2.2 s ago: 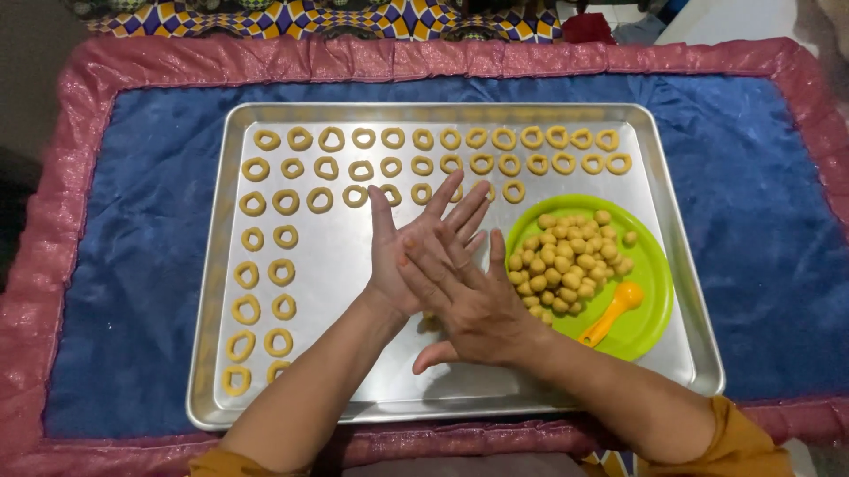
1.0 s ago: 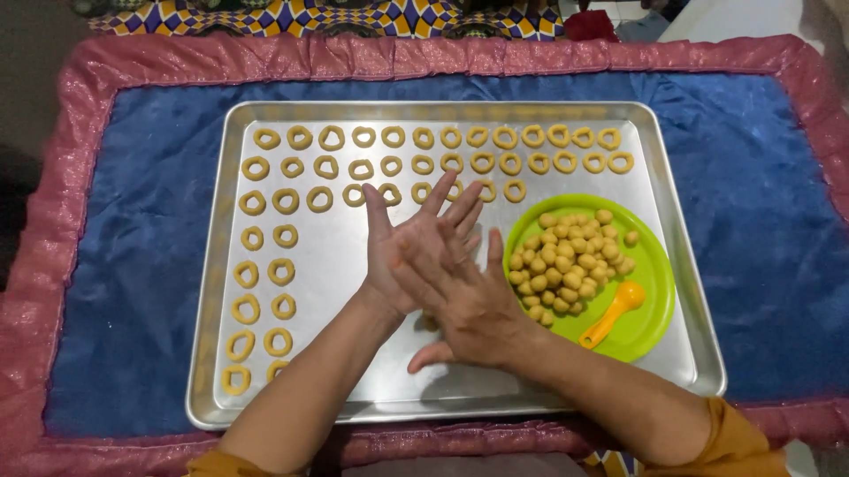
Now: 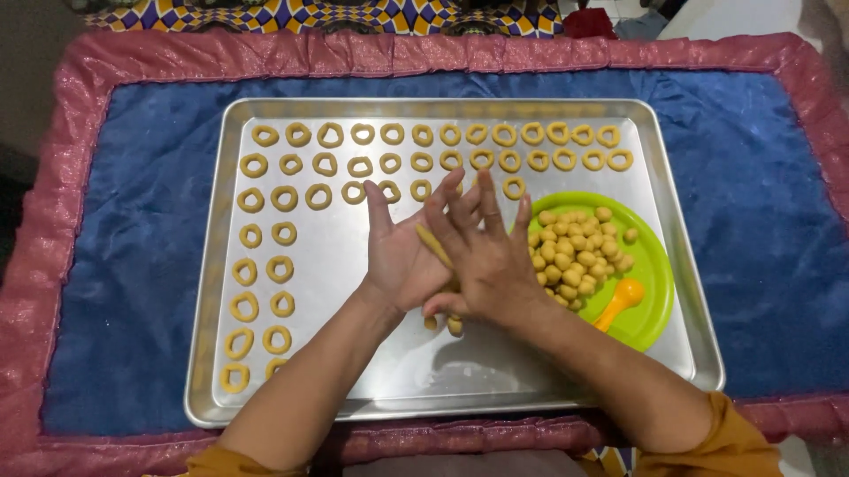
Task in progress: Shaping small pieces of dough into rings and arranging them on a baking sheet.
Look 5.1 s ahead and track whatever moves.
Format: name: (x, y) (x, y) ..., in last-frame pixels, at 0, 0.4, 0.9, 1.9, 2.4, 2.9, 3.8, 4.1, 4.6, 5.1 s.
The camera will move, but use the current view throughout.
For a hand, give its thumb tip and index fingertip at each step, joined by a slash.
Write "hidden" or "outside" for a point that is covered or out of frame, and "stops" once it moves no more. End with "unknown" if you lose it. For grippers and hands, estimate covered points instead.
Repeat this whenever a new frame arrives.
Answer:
yellow dough piece: (434, 245) hidden hidden (427, 233) (435, 235) (442, 238) (458, 276) (469, 226) (448, 218) (463, 222)
left hand: (357, 189)/(459, 171) (355, 187)/(450, 167) (357, 186)/(455, 164) (366, 189)/(460, 165) (368, 191)/(454, 169) (372, 180)/(479, 166) (407, 182)/(487, 183) (480, 218)/(478, 222) (442, 187)/(442, 173) (455, 204)/(448, 190)
right hand: (420, 318)/(425, 205) (410, 347)/(407, 234) (417, 345)/(415, 225) (418, 329)/(428, 212) (411, 336)/(418, 226) (436, 315)/(444, 192) (439, 241)/(441, 218) (490, 197)/(474, 184) (455, 236)/(460, 215) (481, 213)/(480, 202)

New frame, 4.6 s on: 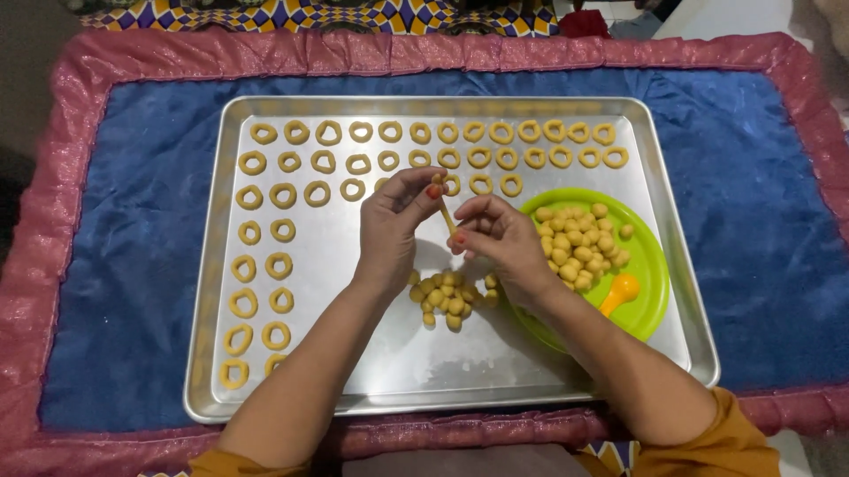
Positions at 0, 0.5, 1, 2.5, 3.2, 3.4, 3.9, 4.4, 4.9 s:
yellow dough piece: (447, 216) (462, 221) (470, 225) hidden hidden hidden (547, 188) stops
yellow dough piece: (491, 281) (491, 281) (491, 281) (491, 281) (491, 281) (491, 281) (456, 270) (417, 257) (425, 251)
green plastic plate: (585, 272) (585, 272) (585, 272) (604, 303) stops
left hand: (442, 185)/(441, 172) (454, 203)/(447, 188) (458, 217)/(466, 205) (516, 263)/(523, 232) (523, 214)/(528, 195) (526, 196)/(530, 187) (473, 221)/(488, 199) (361, 186)/(428, 162) (357, 198)/(446, 154)
right hand: (454, 234)/(459, 214) (480, 212)/(479, 200) (478, 206)/(477, 203) (539, 185)/(542, 180) (548, 182)/(549, 181) (551, 180)/(551, 176) (495, 285)/(492, 286) (410, 309)/(414, 257) (404, 336)/(427, 218)

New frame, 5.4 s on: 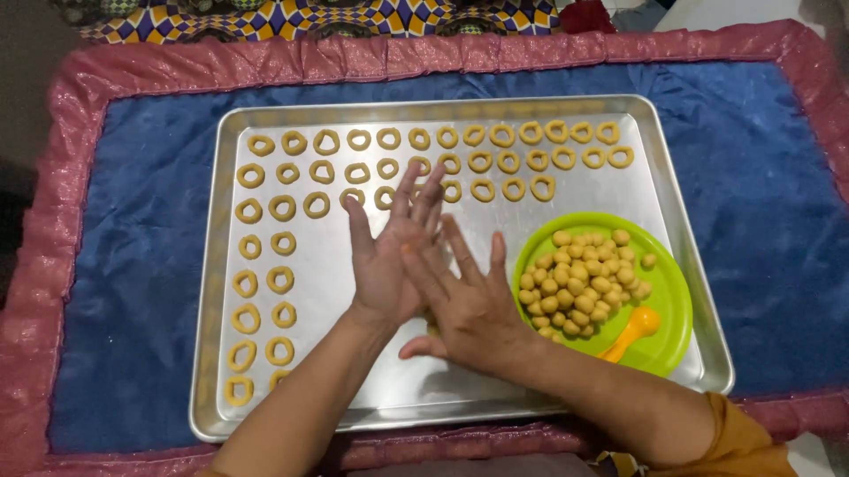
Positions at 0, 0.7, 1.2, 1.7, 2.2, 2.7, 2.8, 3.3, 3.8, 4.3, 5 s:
yellow dough piece: (423, 257) (423, 259) (442, 266) hidden hidden hidden (425, 252) (432, 253) (439, 255) (426, 259) (434, 254)
left hand: (336, 201)/(416, 156) (354, 206)/(440, 178) (378, 208)/(470, 187) (374, 208)/(459, 187) (352, 197)/(449, 172) (360, 198)/(444, 176) (361, 200)/(452, 175) (357, 200)/(437, 174) (363, 201)/(456, 180) (353, 203)/(457, 178) (344, 203)/(438, 175)
right hand: (398, 360)/(405, 248) (406, 335)/(421, 230) (423, 329)/(444, 214) (404, 382)/(405, 256) (413, 378)/(407, 255) (409, 346)/(414, 241) (415, 337)/(427, 233) (400, 352)/(403, 251) (431, 327)/(440, 207) (418, 348)/(425, 229) (409, 382)/(394, 268)

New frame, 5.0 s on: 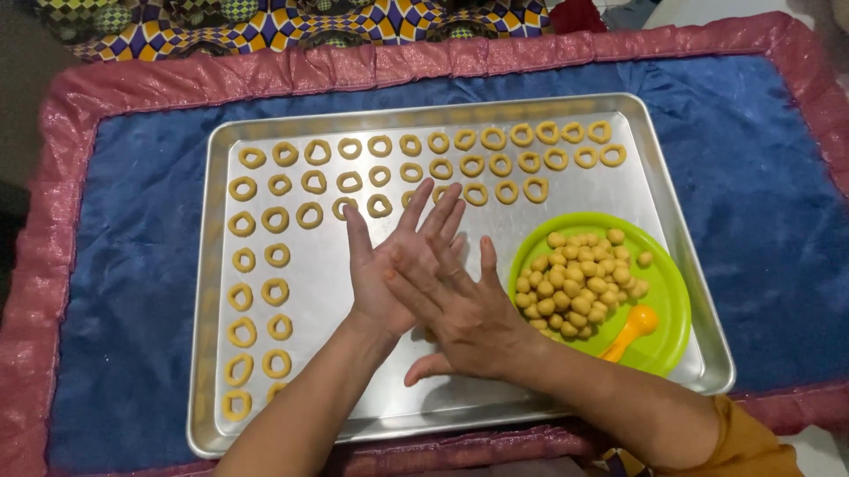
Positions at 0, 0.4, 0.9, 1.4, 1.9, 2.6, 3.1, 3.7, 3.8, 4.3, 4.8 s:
yellow dough piece: (429, 258) (432, 254) (423, 257) (413, 260) hidden hidden hidden hidden (404, 251) (409, 254) (414, 258)
left hand: (336, 210)/(430, 178) (342, 202)/(450, 175) (341, 200)/(444, 174) (339, 200)/(445, 174) (332, 205)/(436, 175) (342, 202)/(438, 175) (337, 196)/(438, 169) (343, 201)/(442, 175) (345, 200)/(445, 179) (352, 197)/(454, 178) (353, 199)/(458, 178)
right hand: (407, 388)/(388, 274) (433, 343)/(424, 218) (405, 355)/(402, 245) (405, 347)/(411, 232) (404, 356)/(391, 262) (404, 378)/(386, 270) (406, 382)/(383, 275) (405, 374)/(385, 267) (407, 339)/(406, 234) (406, 336)/(416, 223) (416, 346)/(411, 236)

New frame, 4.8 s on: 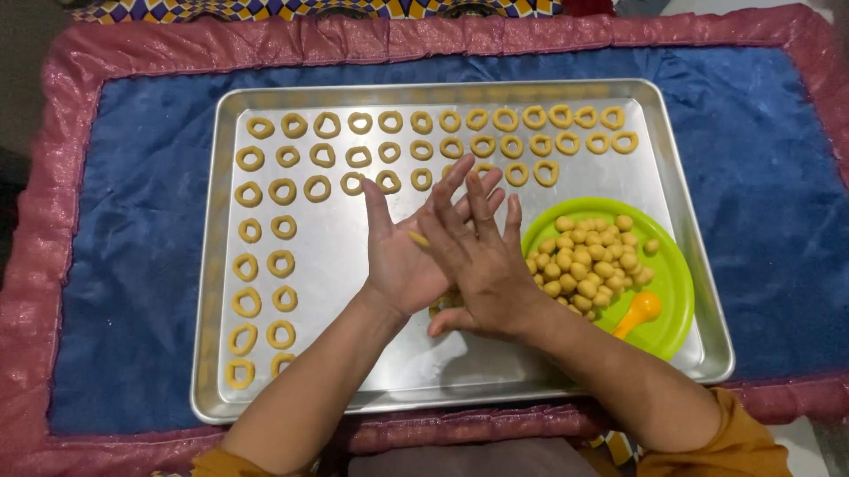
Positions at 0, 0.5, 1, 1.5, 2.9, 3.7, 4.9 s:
yellow dough piece: (421, 241) (433, 242) (445, 243) (471, 221) (470, 220) (475, 221) hidden
left hand: (362, 179)/(469, 162) (361, 183)/(456, 161) (376, 184)/(480, 174) (475, 214)/(479, 218) (454, 220)/(466, 206) (459, 223)/(466, 199) (576, 181)/(586, 172)
right hand: (420, 330)/(419, 219) (403, 332)/(407, 225) (429, 277)/(433, 207) (483, 203)/(471, 180) (477, 216)/(481, 201) (479, 216)/(479, 207) (588, 166)/(591, 159)

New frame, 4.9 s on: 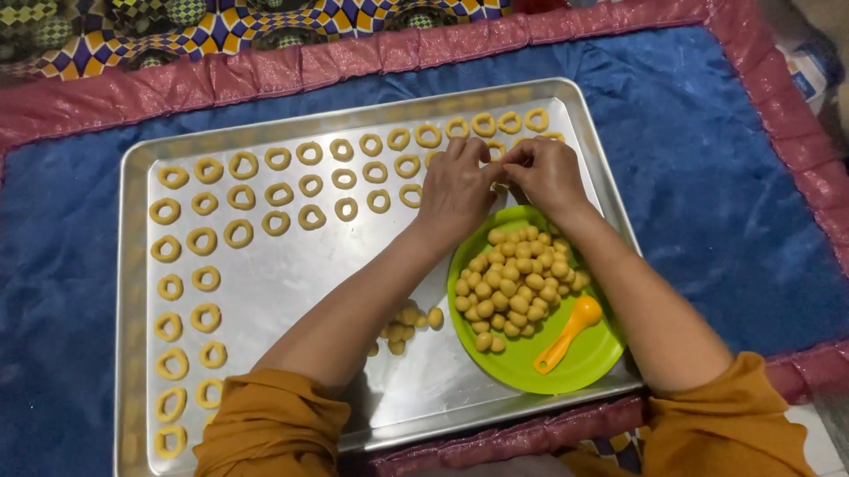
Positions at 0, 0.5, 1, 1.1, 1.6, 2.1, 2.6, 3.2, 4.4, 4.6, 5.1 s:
yellow dough piece: hidden (507, 178) (510, 181) (510, 181) (509, 181) (508, 181) (509, 180) (508, 182) (446, 199) stops
yellow dough piece: (435, 318) (435, 318) (435, 318) (435, 318) (435, 318) (435, 318) (435, 318) (435, 318) hidden hidden (356, 295)
left hand: (492, 190)/(498, 181) (502, 185)/(502, 181) (509, 181)/(498, 181) (504, 184)/(497, 181) (508, 178)/(502, 181) (496, 180)/(496, 176) (500, 184)/(495, 168) (501, 185)/(495, 176) (357, 223)/(363, 205) (360, 238)/(363, 222) (290, 237)/(359, 196)
right hand: (505, 174)/(506, 167) (520, 178)/(517, 166) (515, 196)/(511, 183) (517, 198)/(515, 174) (511, 176)/(513, 171) (513, 178)/(514, 171) (516, 178)/(510, 171) (513, 178)/(511, 171) (412, 309)/(409, 288) (398, 309)/(393, 291) (335, 310)/(330, 288)

